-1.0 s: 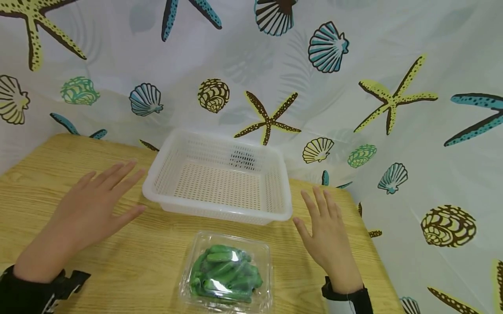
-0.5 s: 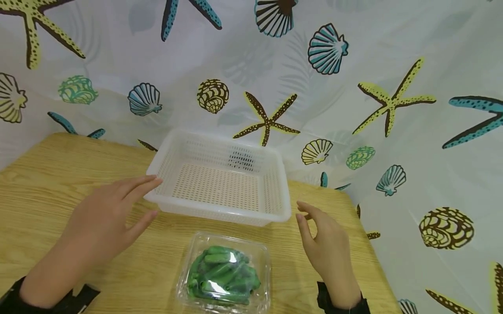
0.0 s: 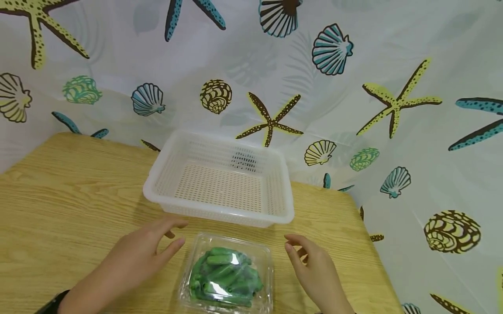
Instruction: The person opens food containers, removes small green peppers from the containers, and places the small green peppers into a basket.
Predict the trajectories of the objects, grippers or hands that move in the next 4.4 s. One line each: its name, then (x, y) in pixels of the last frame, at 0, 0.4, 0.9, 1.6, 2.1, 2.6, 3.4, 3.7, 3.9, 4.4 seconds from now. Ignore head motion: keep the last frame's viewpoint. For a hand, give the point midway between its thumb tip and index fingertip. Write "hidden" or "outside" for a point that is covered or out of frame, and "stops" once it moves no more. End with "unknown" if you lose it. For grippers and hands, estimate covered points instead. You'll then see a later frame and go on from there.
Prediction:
clear plastic clamshell container: (226, 275) (226, 275) (224, 272) (224, 269) (225, 267) (225, 267) (225, 266) (227, 264) stops
left hand: (192, 229) (193, 243) (196, 251) (196, 247) (195, 267) (193, 277) (196, 280) (195, 279) (196, 283) (201, 289)
right hand: (284, 236) (272, 243) (264, 241) (262, 242) (264, 244) stops

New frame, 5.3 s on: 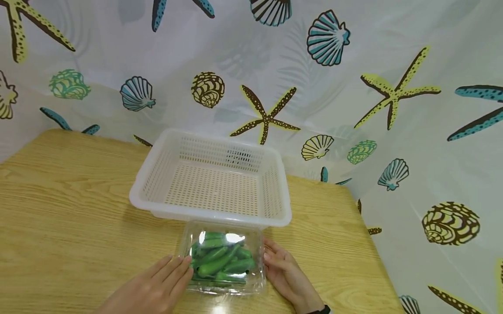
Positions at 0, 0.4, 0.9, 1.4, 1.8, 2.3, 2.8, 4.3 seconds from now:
left hand: (196, 285) (197, 281) (200, 275) (201, 282) (214, 285) (238, 290) (256, 290) (270, 274)

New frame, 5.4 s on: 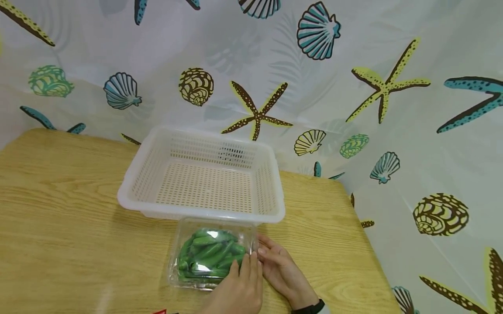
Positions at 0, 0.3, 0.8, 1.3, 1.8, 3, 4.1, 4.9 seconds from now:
clear plastic clamshell container: (213, 255) (212, 254) (212, 254) (213, 254) (213, 254) (217, 251) (224, 257) (211, 264)
left hand: (264, 276) (266, 277) (268, 277) (267, 271) (265, 270) (257, 267) (226, 236) (211, 233)
right hand: (256, 237) (255, 237) (257, 239) (256, 239) (255, 238) (257, 237) (252, 243) (255, 263)

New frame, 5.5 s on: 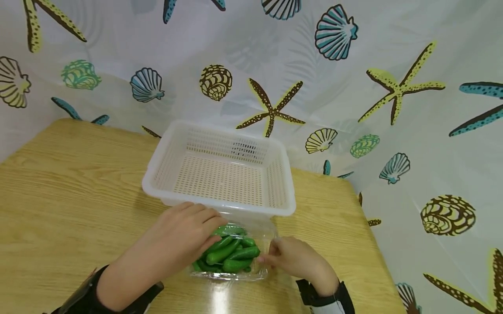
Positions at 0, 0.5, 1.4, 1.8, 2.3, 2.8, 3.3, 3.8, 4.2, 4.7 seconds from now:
clear plastic clamshell container: (228, 249) (229, 254) (240, 266) (238, 269) (235, 270) (230, 266) (221, 266) (206, 266) (207, 266) (203, 262)
left hand: (226, 227) (227, 225) (248, 254) (245, 251) (240, 241) (224, 236) (194, 223) (168, 210) (162, 213) (157, 221)
right hand: (265, 256) (268, 256) (273, 250) (274, 246) (274, 248) (266, 235) (267, 236) (267, 231) (266, 233) (261, 233)

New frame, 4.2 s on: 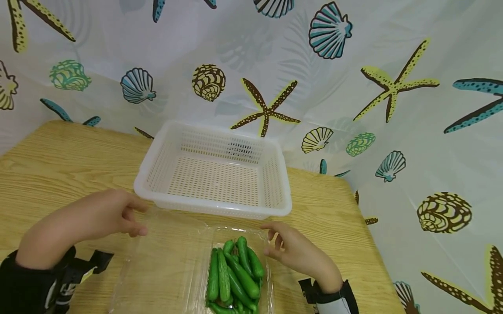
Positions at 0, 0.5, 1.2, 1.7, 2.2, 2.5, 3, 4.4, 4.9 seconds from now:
clear plastic clamshell container: (203, 270) (198, 267) (196, 264) (195, 258) (196, 257) (196, 257) (197, 258) (201, 259) (201, 259)
left hand: (155, 217) (150, 225) (148, 222) (149, 220) (151, 216) (155, 208) (159, 211) (201, 266) (202, 263)
right hand: (262, 235) (257, 235) (255, 224) (256, 221) (256, 220) (256, 220) (262, 222) (246, 240) (242, 244)

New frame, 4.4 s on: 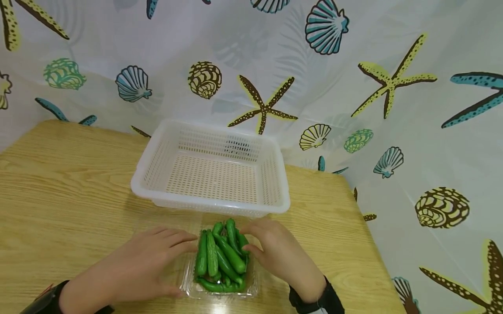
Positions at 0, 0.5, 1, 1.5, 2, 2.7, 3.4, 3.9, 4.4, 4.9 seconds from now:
pair of small green peppers: (237, 238) (237, 238) (237, 238) (235, 233) (232, 234) (231, 234) (232, 233) (234, 232) (237, 227) (238, 225)
right hand: (244, 237) (240, 242) (243, 242) (245, 238) (236, 245) (233, 251) (238, 245) (246, 239) (248, 235) (248, 234)

